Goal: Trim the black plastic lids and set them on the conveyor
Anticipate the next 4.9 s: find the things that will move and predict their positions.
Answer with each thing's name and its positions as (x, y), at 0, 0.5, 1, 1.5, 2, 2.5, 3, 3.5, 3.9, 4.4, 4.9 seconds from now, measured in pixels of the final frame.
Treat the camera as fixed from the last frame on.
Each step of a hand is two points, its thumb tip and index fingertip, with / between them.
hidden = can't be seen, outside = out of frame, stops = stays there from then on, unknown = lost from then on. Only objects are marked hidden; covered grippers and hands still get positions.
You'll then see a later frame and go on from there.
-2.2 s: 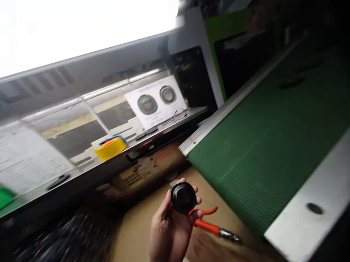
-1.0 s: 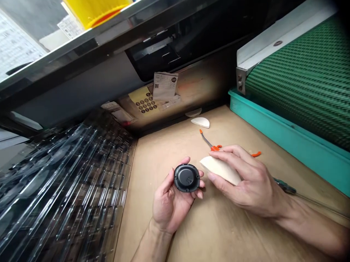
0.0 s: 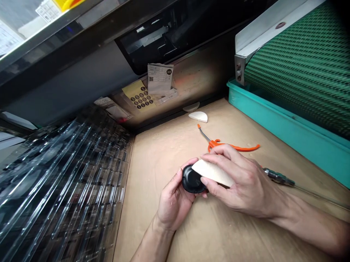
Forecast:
black oval plastic lid: (193, 180) (190, 176) (192, 175) (191, 176) (194, 178) (192, 175) (193, 175) (193, 178) (188, 174) (175, 170) (180, 174)
white half-moon sponge pad: (212, 172) (209, 180) (207, 185) (209, 180) (208, 173) (211, 169) (214, 164) (212, 165) (212, 166) (214, 164) (211, 170)
left hand: (181, 168)/(197, 161) (181, 167)/(192, 158) (183, 169)/(192, 159) (183, 169)/(192, 159) (185, 168)/(197, 163) (182, 165)/(195, 163) (185, 167)/(198, 170) (203, 186)/(183, 161) (197, 180)/(178, 159) (166, 163)/(181, 160) (169, 166)/(184, 164)
right hand: (207, 177)/(200, 159) (208, 183)/(197, 167) (208, 187)/(199, 180) (208, 181)/(197, 165) (212, 180)/(193, 179) (211, 175)/(197, 172) (212, 168)/(203, 150) (207, 168)/(203, 156) (207, 170)/(203, 160) (209, 166)/(204, 154) (204, 172)/(201, 158)

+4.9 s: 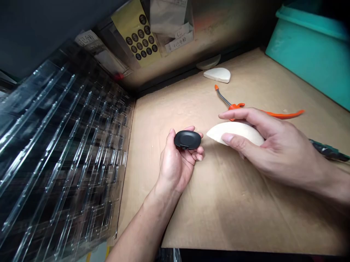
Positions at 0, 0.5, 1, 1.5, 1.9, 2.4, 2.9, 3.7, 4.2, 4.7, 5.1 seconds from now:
black oval plastic lid: (188, 140) (192, 142) (191, 142) (192, 143) (191, 142) (194, 143) (195, 143) (194, 142) (195, 143) (201, 138) (209, 135)
white half-moon sponge pad: (235, 133) (226, 134) (218, 148) (218, 140) (221, 145) (223, 144) (223, 143) (226, 134) (222, 137) (231, 125) (235, 119)
left hand: (175, 130)/(194, 129) (179, 130)/(200, 132) (179, 130)/(200, 133) (180, 130)/(201, 133) (180, 129)/(200, 132) (183, 129)/(203, 133) (183, 129)/(205, 133) (182, 127)/(203, 132) (183, 129)/(205, 133) (186, 128)/(200, 123) (204, 136)/(197, 117)
right hand: (224, 135)/(221, 119) (218, 137)/(216, 124) (219, 149)/(206, 147) (221, 144)/(209, 142) (217, 150)/(208, 142) (214, 145)/(203, 134) (215, 140)/(205, 130) (221, 129)/(213, 122) (218, 136)/(211, 129) (229, 119)/(222, 115) (233, 113)/(224, 110)

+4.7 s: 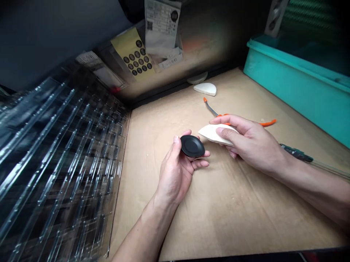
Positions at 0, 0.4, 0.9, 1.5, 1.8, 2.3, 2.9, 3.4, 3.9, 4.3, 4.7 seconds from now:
black oval plastic lid: (192, 146) (198, 143) (201, 145) (200, 148) (207, 156) (204, 156) (200, 145) (197, 145) (186, 143) (183, 146) (183, 143)
white half-moon sponge pad: (218, 134) (221, 129) (220, 130) (219, 135) (219, 138) (230, 142) (231, 117) (228, 121) (227, 124) stops
left hand: (178, 138)/(191, 133) (194, 145)/(188, 128) (190, 141)/(202, 133) (184, 139)/(211, 140) (187, 141)/(218, 145) (190, 143)/(223, 151) (189, 141)/(201, 133) (184, 138)/(186, 136) (176, 136)/(184, 132) (173, 140)/(189, 136) (173, 140)/(188, 136)
right hand: (215, 129)/(210, 125) (218, 125)/(211, 121) (216, 126)/(209, 123) (214, 130)/(207, 130) (216, 135)/(206, 133) (222, 141)/(211, 139) (228, 111)/(220, 108) (225, 117)/(215, 114) (223, 120)/(214, 117) stops

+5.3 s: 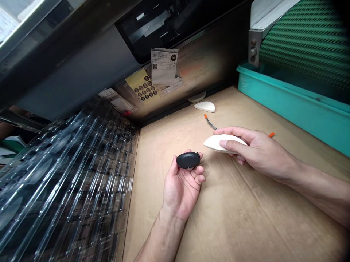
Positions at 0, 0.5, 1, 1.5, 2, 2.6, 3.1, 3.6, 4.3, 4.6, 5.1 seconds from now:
black oval plastic lid: (188, 160) (189, 158) (190, 158) (192, 159) (194, 161) (193, 160) (191, 156) (189, 157) (195, 158) (195, 158) (189, 158)
white half-moon sponge pad: (224, 143) (224, 145) (224, 145) (222, 152) (222, 158) (218, 163) (219, 166) (217, 159) (217, 157) (223, 149) hidden
left hand: (178, 156)/(192, 153) (178, 155)/(190, 150) (180, 155)/(191, 150) (180, 155)/(191, 147) (182, 156)/(194, 149) (183, 156)/(190, 147) (181, 158)/(183, 147) (180, 162)/(179, 148) (183, 161)/(185, 147) (182, 159)/(189, 147) (175, 158)/(184, 148)
right hand: (219, 141)/(214, 136) (219, 141)/(214, 136) (218, 142)/(213, 137) (215, 151)/(209, 143) (217, 158)/(207, 150) (213, 163)/(204, 153) (214, 166)/(205, 154) (213, 161)/(206, 150) (214, 158)/(206, 147) (220, 148)/(214, 136) (212, 166)/(202, 161)

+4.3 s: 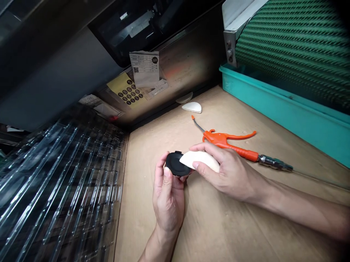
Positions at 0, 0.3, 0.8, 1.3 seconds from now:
black oval plastic lid: (178, 164) (179, 164) (172, 165) (174, 172)
white half-moon sponge pad: (200, 161) (205, 153) hidden hidden
left hand: (166, 168)/(168, 153) (166, 166)/(172, 153) (158, 166)/(168, 154) (186, 178)/(154, 162)
right hand: (196, 162)/(190, 152) (202, 152)/(196, 139) (197, 170)/(188, 165) (195, 173)/(189, 165)

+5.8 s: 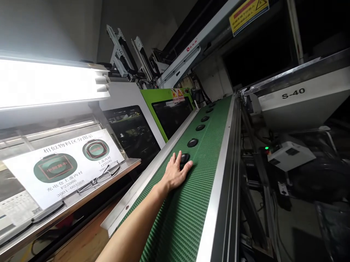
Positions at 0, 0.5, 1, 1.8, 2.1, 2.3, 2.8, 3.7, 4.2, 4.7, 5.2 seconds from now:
black oval plastic lid: (184, 159) (170, 172) outside hidden hidden outside outside hidden hidden hidden outside
left hand: (191, 163)/(181, 153) (174, 168)/(171, 160) outside outside unknown

